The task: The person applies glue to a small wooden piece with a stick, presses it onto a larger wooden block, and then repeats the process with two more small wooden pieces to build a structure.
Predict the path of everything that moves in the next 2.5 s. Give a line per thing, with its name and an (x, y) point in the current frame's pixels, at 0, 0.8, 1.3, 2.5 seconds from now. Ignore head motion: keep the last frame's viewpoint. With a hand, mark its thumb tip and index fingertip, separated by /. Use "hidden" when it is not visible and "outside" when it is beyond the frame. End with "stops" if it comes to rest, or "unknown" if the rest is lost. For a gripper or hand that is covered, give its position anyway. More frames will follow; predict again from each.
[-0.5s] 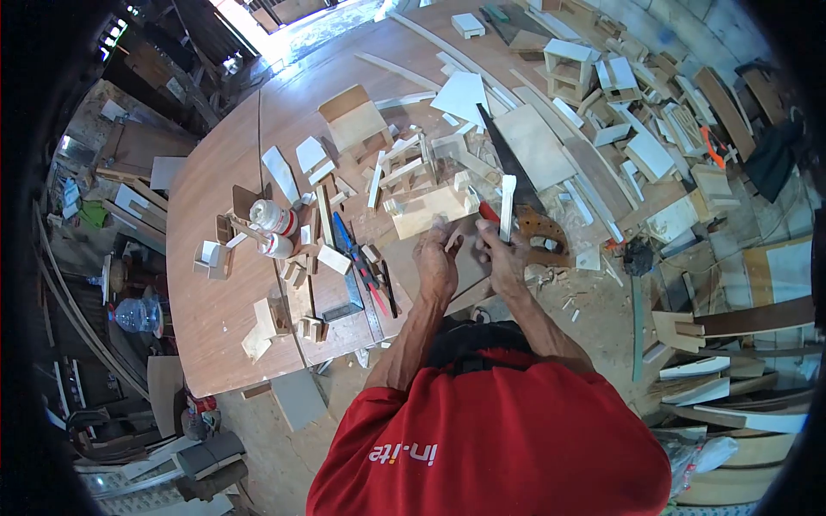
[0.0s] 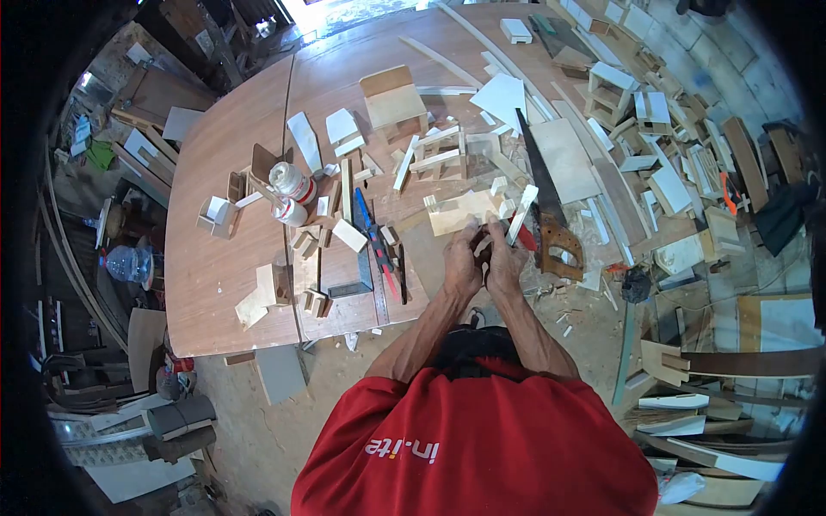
long white wooden strip: (521, 214) (517, 225) (519, 235) (526, 243)
small wooden block: (388, 235) (388, 235) hidden (382, 215)
left hand: (472, 221)/(483, 218) (433, 274)/(445, 271) (383, 237)/(385, 218) (384, 221)/(371, 195)
right hand: (493, 221)/(491, 227) (486, 230)/(491, 230) (489, 238)/(492, 241) (496, 246)/(501, 251)

